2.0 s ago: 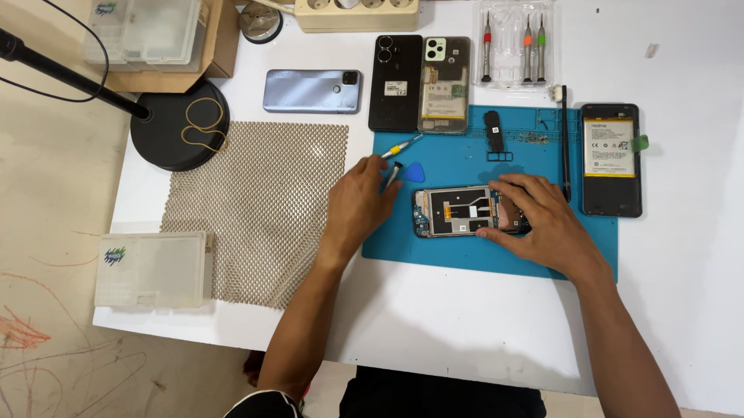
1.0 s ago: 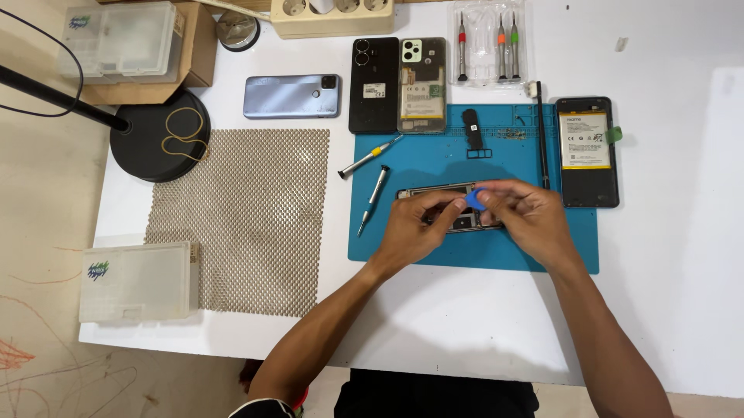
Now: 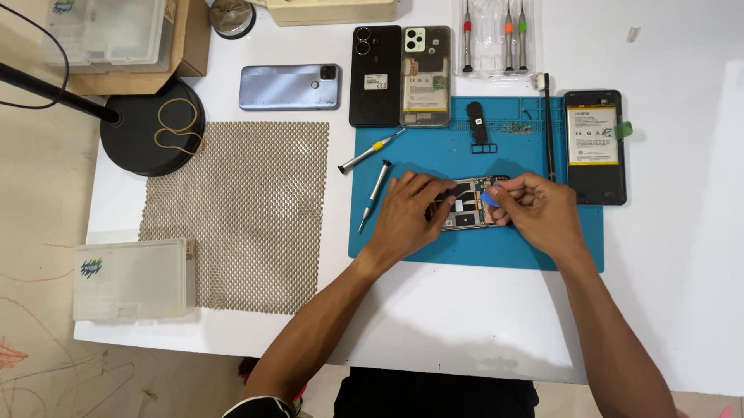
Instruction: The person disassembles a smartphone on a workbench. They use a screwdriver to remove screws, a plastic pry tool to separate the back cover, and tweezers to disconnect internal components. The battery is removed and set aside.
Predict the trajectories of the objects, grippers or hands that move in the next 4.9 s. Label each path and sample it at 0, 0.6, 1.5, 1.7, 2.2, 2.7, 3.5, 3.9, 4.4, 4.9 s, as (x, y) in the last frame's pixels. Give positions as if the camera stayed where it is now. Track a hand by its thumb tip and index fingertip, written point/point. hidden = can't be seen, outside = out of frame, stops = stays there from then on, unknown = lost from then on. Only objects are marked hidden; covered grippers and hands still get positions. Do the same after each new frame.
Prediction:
blue triangular pry pick: (489, 199) (488, 202) (486, 207) (487, 207) (489, 208) (480, 206) (436, 208) (404, 200) (402, 184) (408, 204)
left hand: (451, 203)/(451, 187) (452, 203)/(451, 187) (450, 204)/(451, 186) (451, 203)/(452, 185) (451, 203)/(451, 185) (458, 230)/(456, 188) (431, 225)/(436, 192) (402, 198)/(401, 190) (405, 187)/(402, 171) (404, 208)/(411, 194)
right hand: (492, 190)/(493, 191) (484, 194)/(488, 192) (488, 199)/(492, 203) (484, 203)/(488, 200) (489, 198)/(492, 201) (486, 199)/(486, 198) (449, 210)/(448, 194) (430, 241)/(415, 224) (423, 242)/(419, 223) (419, 245)/(420, 218)

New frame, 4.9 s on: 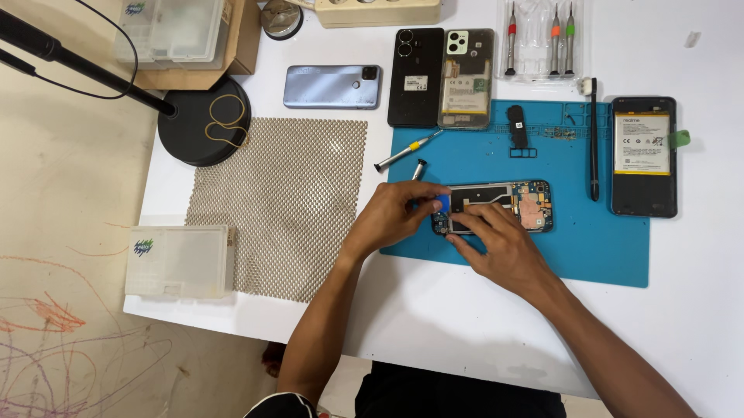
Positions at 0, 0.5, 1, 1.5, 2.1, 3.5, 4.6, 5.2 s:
blue triangular pry pick: (443, 203) (446, 210) (451, 212) (449, 212) (446, 206) (432, 176) stops
left hand: (439, 207)/(446, 194) (442, 210)/(455, 201) (442, 211)/(459, 203) (445, 211)/(460, 203) (446, 203)/(457, 195) (432, 223)/(437, 206) (440, 242)/(440, 219) (441, 241)/(441, 223)
right hand: (451, 245)/(454, 218) (451, 244)/(456, 222) (451, 244)/(457, 224) (449, 243)/(454, 228) (448, 243)/(452, 226) (440, 242)/(441, 216) (509, 250)/(521, 179) (518, 248)/(522, 202)

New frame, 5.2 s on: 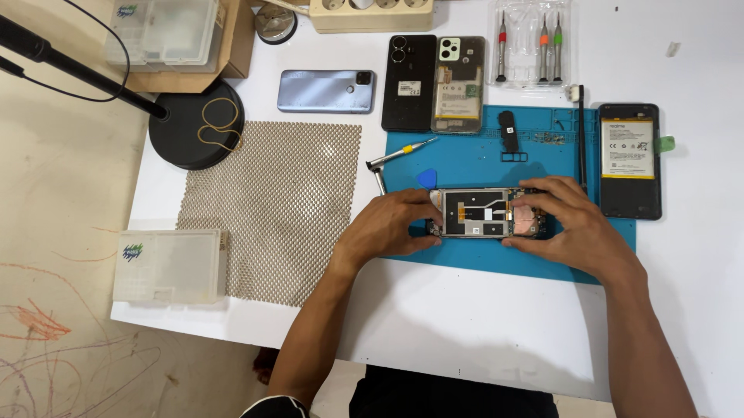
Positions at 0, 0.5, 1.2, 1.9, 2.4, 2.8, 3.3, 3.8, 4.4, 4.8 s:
opened smartphone with exposed internals: (486, 214) (485, 211) (489, 193) (459, 178) (466, 175) (462, 179) (462, 179) (466, 181) stops
small circuit board: (435, 225) hidden hidden (404, 207) stops
left hand: (435, 244)/(434, 226) (464, 251)/(462, 188) (474, 240)/(452, 185) (440, 182)/(451, 160) (459, 198)/(454, 163) (464, 212)/(445, 153) (467, 219)/(443, 155) (477, 225)/(451, 155) (478, 228)/(450, 150) (473, 224)/(447, 150)
right hand: (510, 251)/(514, 205) (503, 233)/(509, 217) (492, 216)/(502, 203) (480, 217)/(484, 200) (457, 245)/(474, 208) (464, 246)/(477, 210) (472, 242)/(478, 208) (474, 246)/(477, 214) (483, 239)/(479, 213) (481, 250)/(479, 207)

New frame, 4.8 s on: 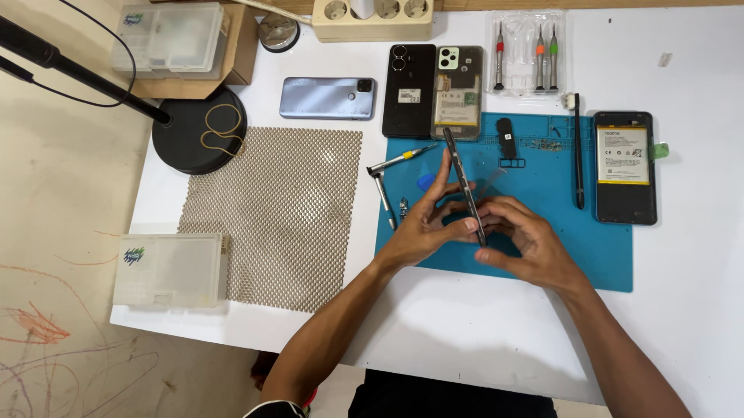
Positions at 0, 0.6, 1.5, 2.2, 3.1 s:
opened smartphone with exposed internals: (465, 187) (468, 188) (470, 193) (474, 190) (477, 197)
left hand: (471, 227)/(445, 155) (482, 241)/(449, 154) (479, 249)/(454, 157) (475, 235)/(457, 159) (474, 265)/(465, 168)
right hand: (479, 253)/(476, 211) (480, 258)/(476, 211) (477, 267)/(471, 224) (474, 263)/(469, 223) (477, 277)/(496, 211)

